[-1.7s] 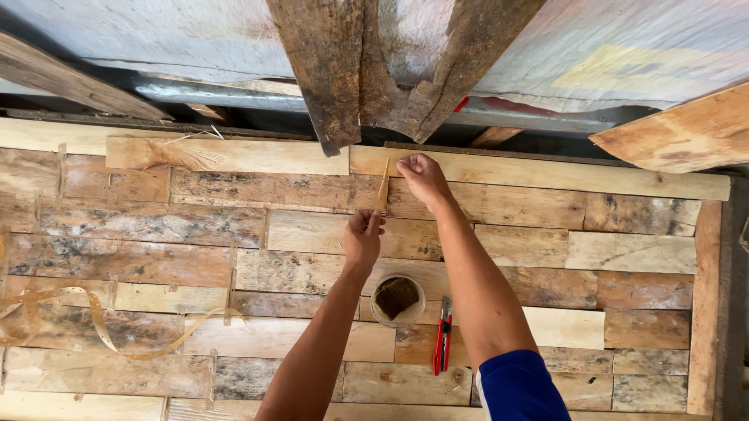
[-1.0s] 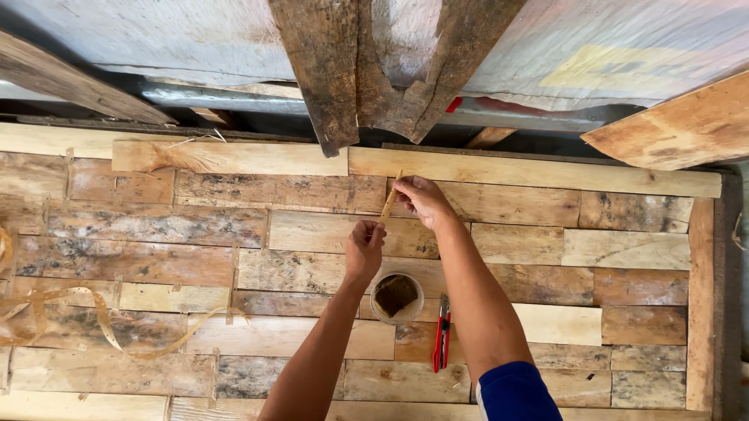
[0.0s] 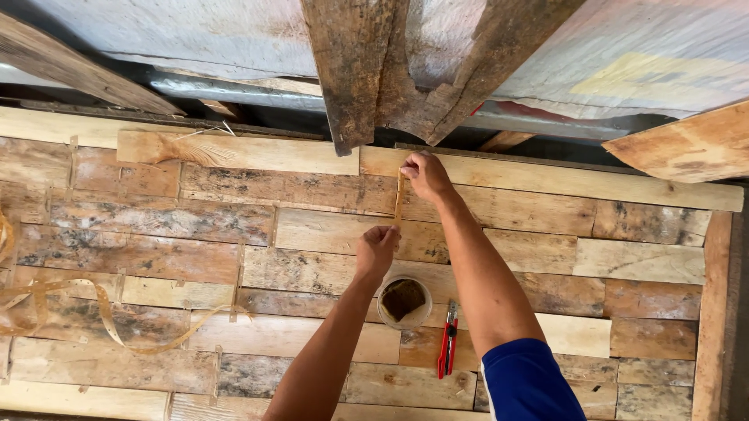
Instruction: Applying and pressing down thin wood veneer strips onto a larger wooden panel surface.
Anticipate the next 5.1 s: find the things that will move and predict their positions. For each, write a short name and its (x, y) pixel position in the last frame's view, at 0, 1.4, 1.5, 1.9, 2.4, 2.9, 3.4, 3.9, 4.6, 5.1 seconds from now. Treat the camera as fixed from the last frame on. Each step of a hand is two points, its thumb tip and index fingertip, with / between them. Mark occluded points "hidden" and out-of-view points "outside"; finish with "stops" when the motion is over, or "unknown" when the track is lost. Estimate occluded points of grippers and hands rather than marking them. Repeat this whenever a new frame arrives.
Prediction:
right hand: (403, 169)/(406, 170) (402, 175)/(406, 173) (403, 173)/(407, 172) (400, 174)/(405, 173) (400, 175)/(405, 174) (400, 176)/(408, 171) (400, 170)/(412, 165) (396, 182)/(411, 165) (396, 197)/(410, 162) (396, 210)/(408, 157)

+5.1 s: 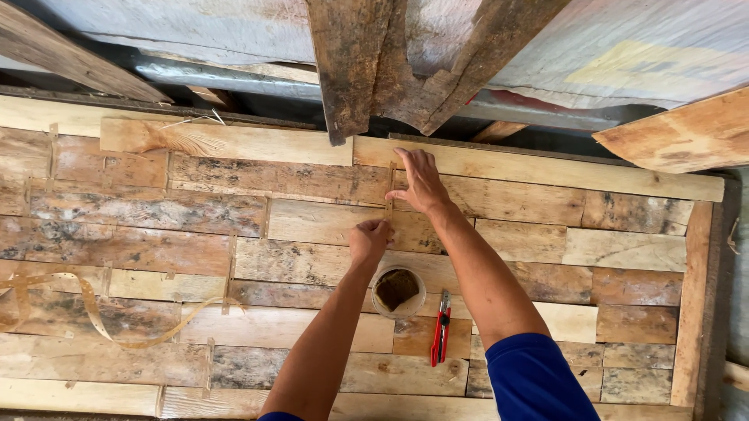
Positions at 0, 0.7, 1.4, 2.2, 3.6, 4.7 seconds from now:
short scrap of brown paper tape: hidden hidden hidden hidden (347, 204) (283, 222)
left hand: (386, 220)/(391, 227) (390, 216)/(392, 223) (392, 215)/(392, 223) (413, 226)/(409, 228) (352, 207)/(349, 199) (291, 227)/(294, 224)
right hand: (386, 202)/(397, 148) (388, 218)/(395, 150) (386, 216)/(396, 149) (387, 218)/(398, 146) (351, 178)/(372, 140) (291, 191)/(289, 179)

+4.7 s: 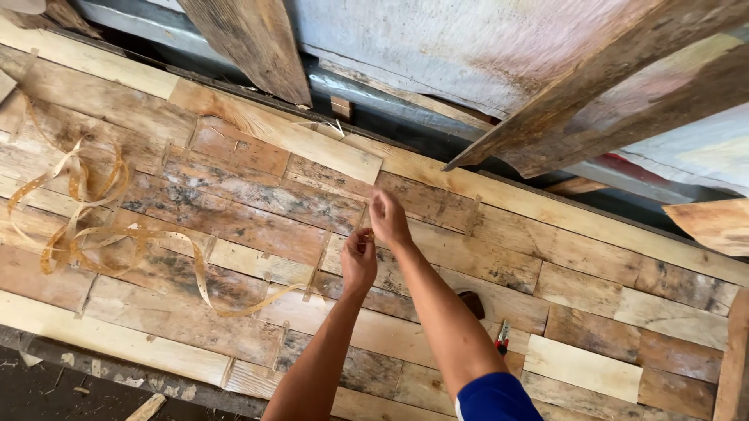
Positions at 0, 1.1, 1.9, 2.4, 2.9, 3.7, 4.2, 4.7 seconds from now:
short scrap of brown paper tape: (364, 229) (461, 294) hidden hidden hidden (398, 213) (401, 193) (412, 188)
left hand: (371, 235)/(373, 232) (454, 295)/(448, 292) (454, 302)/(455, 290) (454, 297)/(454, 288) (454, 297)/(455, 291) (395, 220)/(395, 222) (399, 197)/(396, 199) (410, 188)/(405, 193)
right hand: (372, 203)/(370, 192) (471, 294)/(475, 295) (463, 300)/(484, 290) (462, 294)/(482, 288) (470, 287)/(478, 287) (433, 203)/(433, 195) (424, 178)/(421, 169) (419, 175)/(422, 174)

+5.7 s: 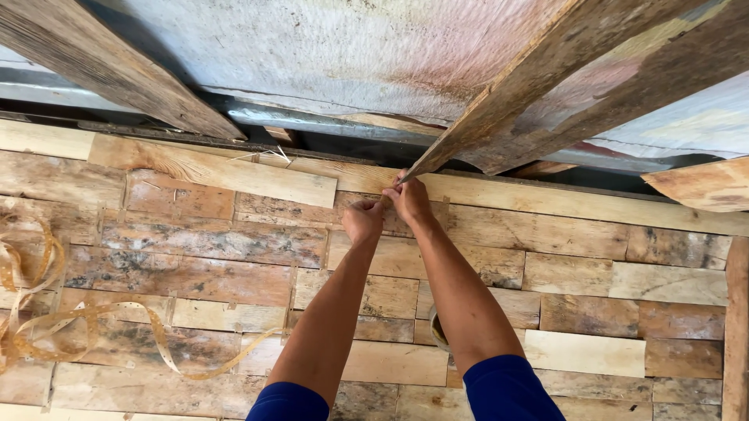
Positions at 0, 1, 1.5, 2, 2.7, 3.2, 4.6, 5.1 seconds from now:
short scrap of brown paper tape: (385, 198) (385, 199) (380, 202) (365, 214) (388, 251) (426, 286) hidden hidden
long pale veneer strip: (213, 170) (213, 170) (213, 170) (213, 170) (213, 170) (213, 170) (213, 170) (166, 164)
left hand: (380, 202)/(377, 206) (381, 208)/(368, 200) (383, 214)/(375, 207) (369, 218)/(362, 204) (376, 256)/(373, 234) (422, 288)/(404, 266) (288, 247)/(287, 234) (287, 247)/(285, 236)
right hand: (383, 192)/(397, 185) (380, 202)/(395, 186) (376, 197)/(394, 184) (381, 190)/(396, 183) (389, 252)/(393, 247) (432, 291)/(434, 289) (324, 196)/(335, 185) (296, 203)/(301, 192)

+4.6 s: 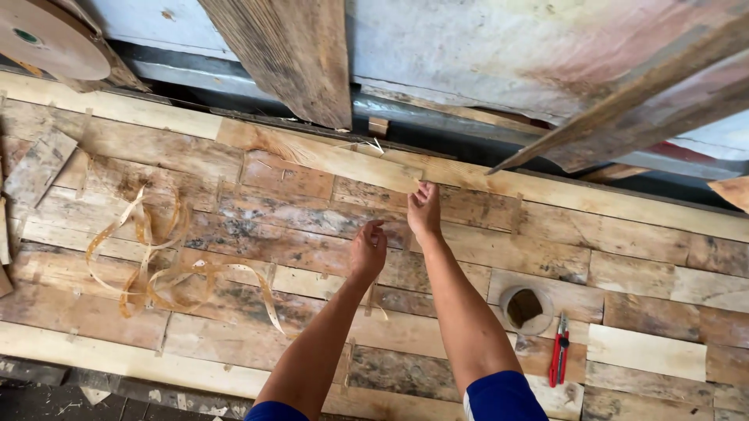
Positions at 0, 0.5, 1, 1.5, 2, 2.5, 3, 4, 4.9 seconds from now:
long pale veneer strip: (320, 157) (289, 154) (269, 156) stops
left hand: (381, 233)/(380, 222) (381, 232)/(380, 223) (393, 222)/(392, 205) (396, 217)/(396, 188) (403, 219)/(401, 185) (400, 218)/(399, 186) (406, 218)/(394, 187) (406, 220)/(393, 188) (359, 293)/(352, 293)
right hand: (410, 193)/(420, 183) (388, 196)/(392, 187) (405, 185)/(411, 185) (407, 185)/(412, 184) (406, 183)/(410, 182) (405, 182)/(423, 175) (405, 188)/(424, 173) (409, 185)/(423, 176) (411, 250)/(409, 251)

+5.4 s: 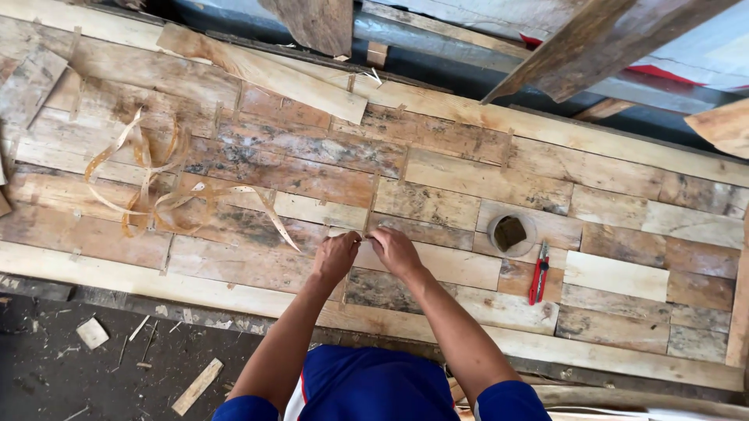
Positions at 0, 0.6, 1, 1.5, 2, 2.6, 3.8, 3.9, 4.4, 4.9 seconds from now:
strip of brown paper tape: hidden hidden hidden hidden hidden hidden (426, 277) (430, 267) (476, 269) (513, 284)
clear plastic cup with sponge: (510, 233) (510, 233) (510, 233) (510, 233) (510, 233) (510, 233) (510, 233) (510, 233) (494, 230) (539, 220)
left hand: (358, 242)/(356, 240) (376, 249)/(372, 252) (375, 252)/(374, 251) (376, 249)/(373, 246) (371, 250)/(371, 250) (370, 246)/(370, 247) (433, 248)/(430, 251) (439, 247)/(435, 251) (480, 251)/(476, 253) (522, 259)/(516, 259)
right hand: (370, 241)/(370, 237) (383, 251)/(386, 248) (383, 254)/(390, 226) (383, 251)/(385, 247) (384, 245)/(394, 228) (374, 245)/(378, 245) (460, 231)/(466, 223) (499, 232)/(505, 223) (516, 234)/(519, 227) (557, 232)/(557, 227)

